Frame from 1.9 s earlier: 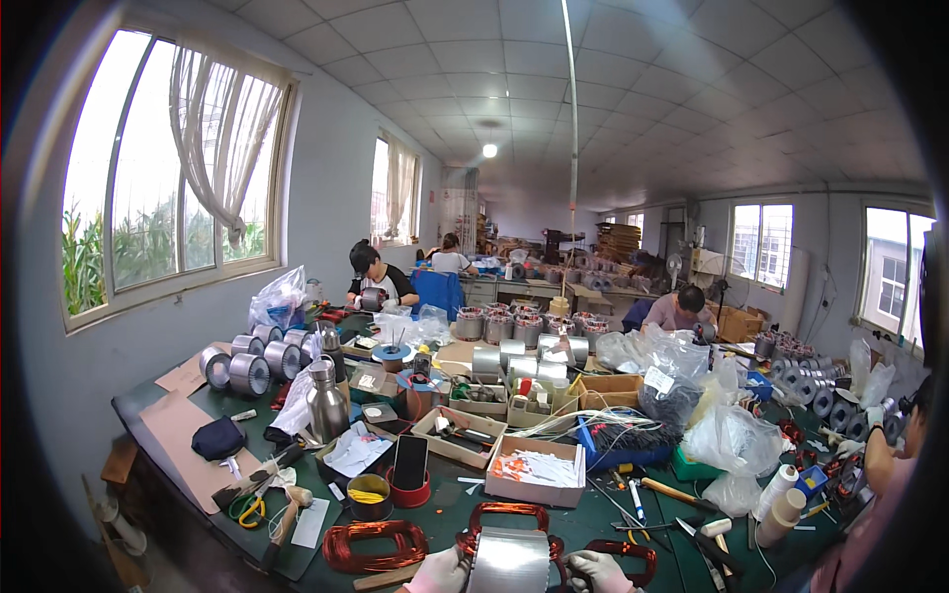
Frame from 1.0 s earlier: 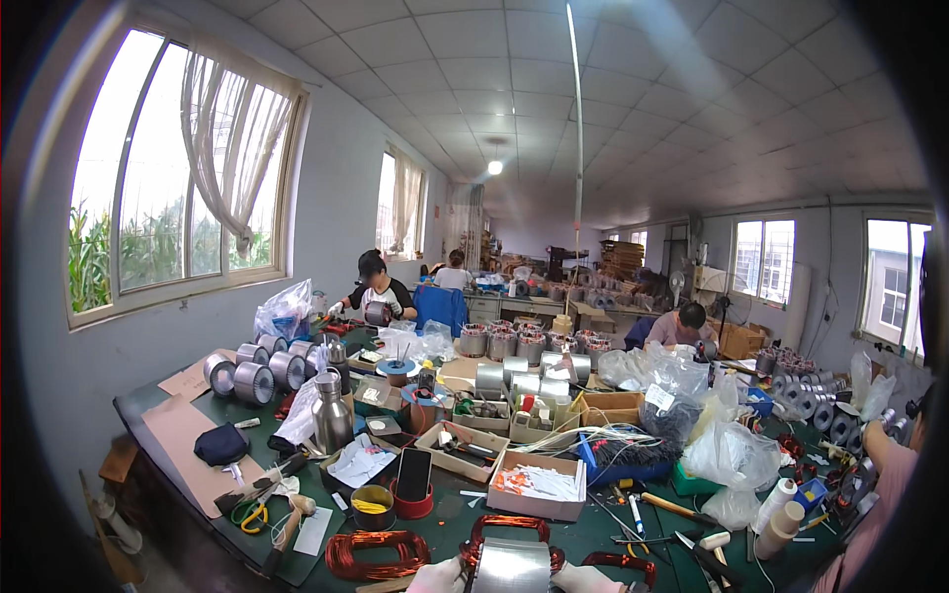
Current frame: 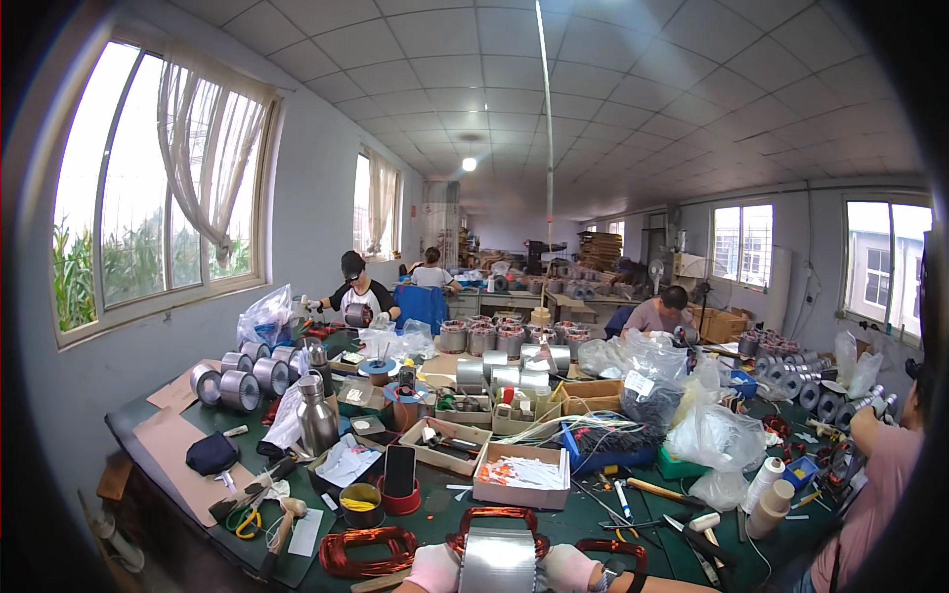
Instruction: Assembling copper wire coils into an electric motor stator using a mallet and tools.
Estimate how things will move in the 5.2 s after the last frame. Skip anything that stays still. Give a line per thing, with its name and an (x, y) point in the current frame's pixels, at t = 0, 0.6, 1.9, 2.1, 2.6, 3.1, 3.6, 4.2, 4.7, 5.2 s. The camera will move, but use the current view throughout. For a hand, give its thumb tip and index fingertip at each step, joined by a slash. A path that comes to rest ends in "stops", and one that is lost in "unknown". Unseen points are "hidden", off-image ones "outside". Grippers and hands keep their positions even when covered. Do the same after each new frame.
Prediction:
steel motor stator with copper windings: (498, 562) (500, 566) (510, 561) (511, 560) (513, 560) (490, 575) stops
left hand: (462, 549)/(457, 552) (448, 557)/(455, 546) (448, 559)/(448, 548) (446, 555)/(446, 545) (450, 555)/(450, 544) (431, 558)/(431, 557) (428, 568)/(425, 561) (404, 522)/(402, 519) (500, 457)/(493, 458) (473, 471)/(472, 465)
right hand: (533, 569)/(537, 570) (542, 574)/(533, 565) (541, 566)/(537, 563) (537, 565)/(533, 561) (532, 560)/(526, 553) (531, 578)/(534, 574) (527, 577)/(527, 574) (529, 576)/(525, 573) (535, 585)/(532, 580) (534, 582)/(527, 574)

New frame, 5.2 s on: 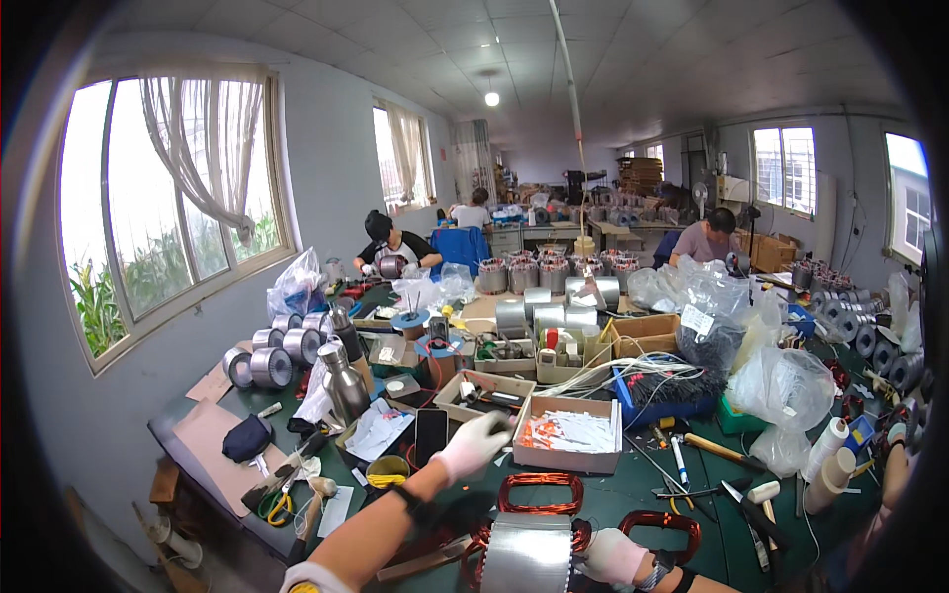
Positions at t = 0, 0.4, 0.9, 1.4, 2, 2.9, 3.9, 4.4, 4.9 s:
left hand: (507, 435)/(508, 427) (482, 547)/(489, 530) (487, 546)/(492, 537) (485, 554)/(494, 550) (493, 554)/(494, 549) (501, 553)/(495, 553) (495, 558)/(490, 559) (495, 555)/(489, 555) (500, 556)/(496, 550)
right hand: (573, 563)/(567, 553) (573, 554)/(565, 543) (581, 552)/(589, 558) unknown

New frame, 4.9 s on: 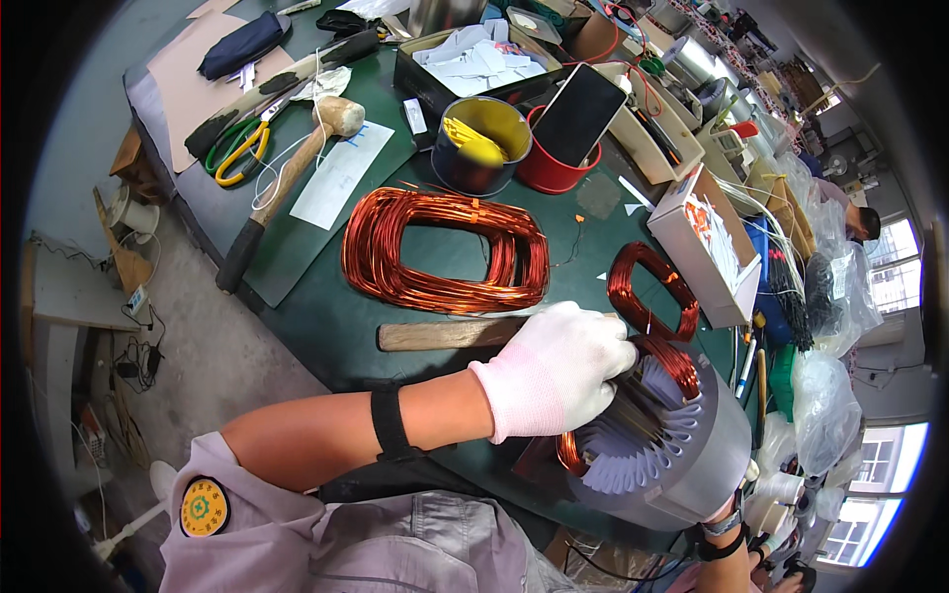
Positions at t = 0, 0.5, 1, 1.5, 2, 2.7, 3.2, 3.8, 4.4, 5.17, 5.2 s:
steel motor stator with copper windings: (666, 437) (667, 437) (589, 400) (530, 353) (597, 380) (606, 396) (638, 421) (663, 435) stops
long black-handled blade tool: (740, 485) (740, 485) (740, 485) (740, 485) (740, 485) (727, 470) hidden hidden hidden hidden hidden
left hand: (601, 388)/(601, 376) (597, 384)/(592, 374) (537, 370)/(542, 353) (426, 303)/(445, 249) (562, 348)/(574, 321) (562, 354)/(556, 342) (590, 368)/(586, 353) (599, 375)/(601, 363) (597, 381)/(599, 358) (606, 376)/(603, 357) (603, 375)/(600, 356)

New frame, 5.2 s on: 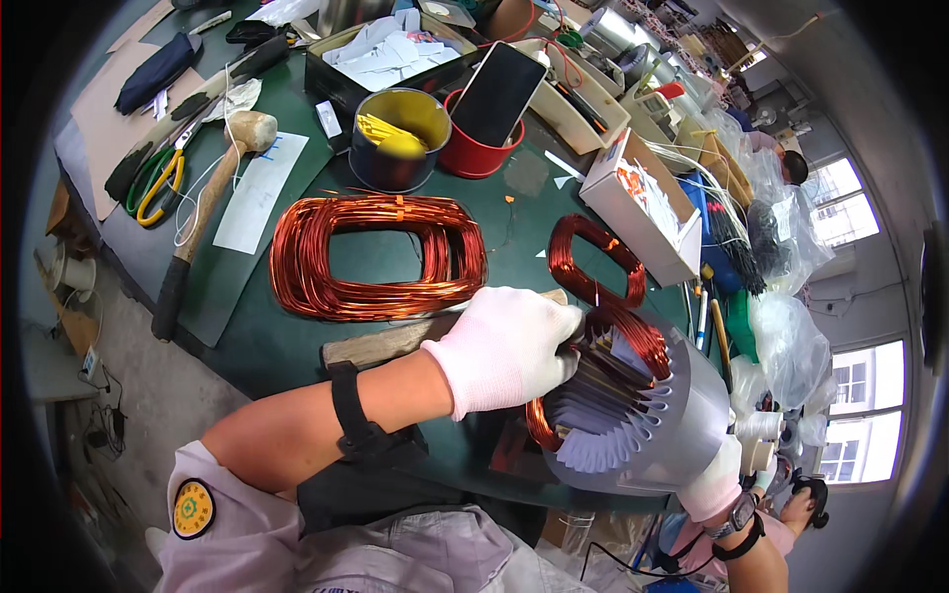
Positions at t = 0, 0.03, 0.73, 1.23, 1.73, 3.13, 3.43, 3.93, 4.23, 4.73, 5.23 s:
steel motor stator with copper windings: (636, 408) (634, 408) (636, 407) (638, 409) (639, 406) (669, 409) (667, 402) (679, 406) (689, 430) (664, 418) (632, 415)
left hand: (565, 357)/(558, 339) (562, 356)/(555, 338) (570, 351)/(562, 335) (568, 356)/(566, 330) (567, 352)/(565, 327) (531, 347)/(535, 344) (549, 348)/(549, 326) (564, 332)/(555, 307) (504, 326)/(491, 291) (597, 365)/(594, 347) (477, 332)/(474, 301)
right hand: (670, 453)/(667, 435) (668, 451)/(665, 433) (697, 464)/(709, 452) (703, 468)/(712, 457) (691, 459)/(697, 449) (604, 391)/(605, 377) (616, 373)/(602, 362) (595, 353)/(591, 350) (625, 390)/(618, 379) (579, 386)/(579, 374) (612, 420)/(617, 399)

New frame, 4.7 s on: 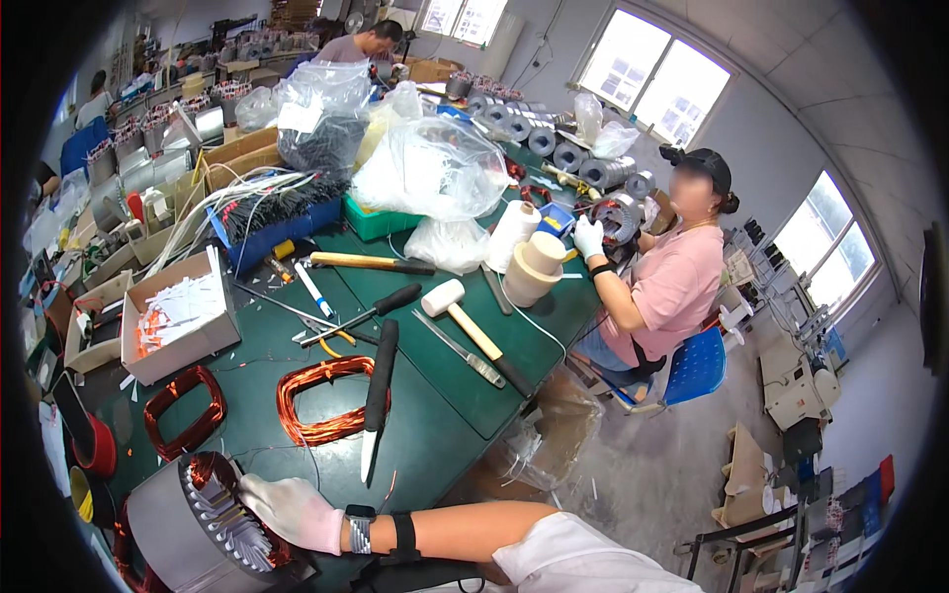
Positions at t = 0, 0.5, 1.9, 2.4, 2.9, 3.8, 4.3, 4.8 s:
left hand: (231, 481)/(227, 465) (179, 548)/(169, 531) (226, 589)/(205, 570) outside/(213, 573) outside/(221, 580) unknown
right hand: (251, 498)/(249, 487) (282, 496)/(273, 475) (362, 499)/(371, 496) (366, 501)/(373, 496) (370, 498)/(378, 493) (373, 487)/(373, 480) stops

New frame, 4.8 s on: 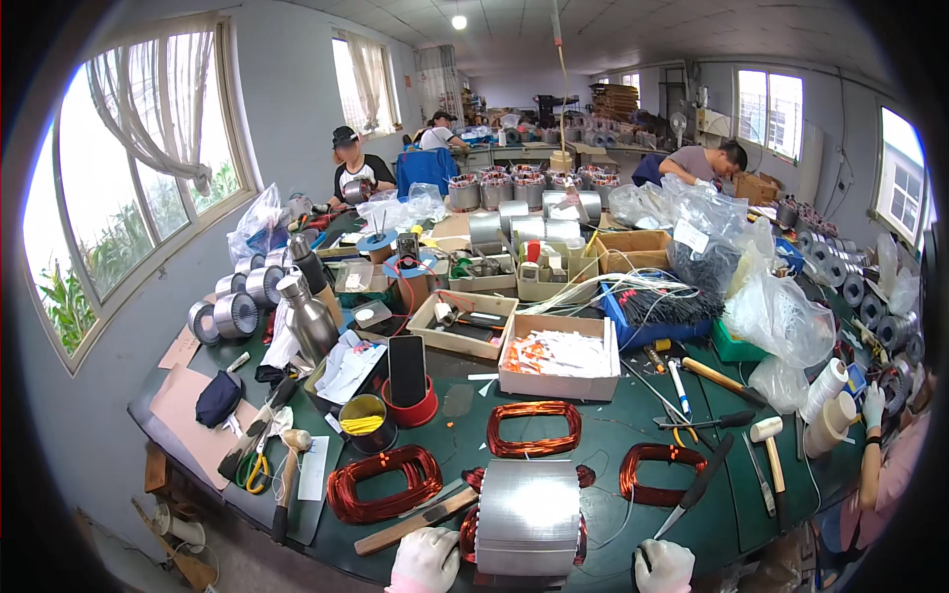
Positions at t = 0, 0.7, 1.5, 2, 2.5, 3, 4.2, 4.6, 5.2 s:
long black-handled blade tool: (700, 482) (700, 482) (700, 482) (700, 482) (700, 482) (700, 482) (736, 458) (722, 463) (722, 463)
flat steel blade tool: (761, 476) (761, 476) (761, 476) (761, 476) (761, 476) (761, 476) (761, 476) (761, 476) (709, 482)
left hand: (453, 550)/(454, 534) (438, 547)/(436, 527) (438, 548)/(435, 526) (446, 555)/(446, 535) (454, 551)/(456, 535) (455, 549)/(457, 534) (442, 548)/(441, 530) (429, 556)/(436, 537) (450, 525)/(453, 496)
right hand: (639, 552)/(644, 545) (628, 555)/(636, 555) (630, 555)/(637, 552) (634, 555)/(641, 557) (641, 551)/(644, 547) (645, 549)/(649, 545) (728, 501)/(738, 479) (734, 496)/(741, 480) (728, 514)/(717, 490)

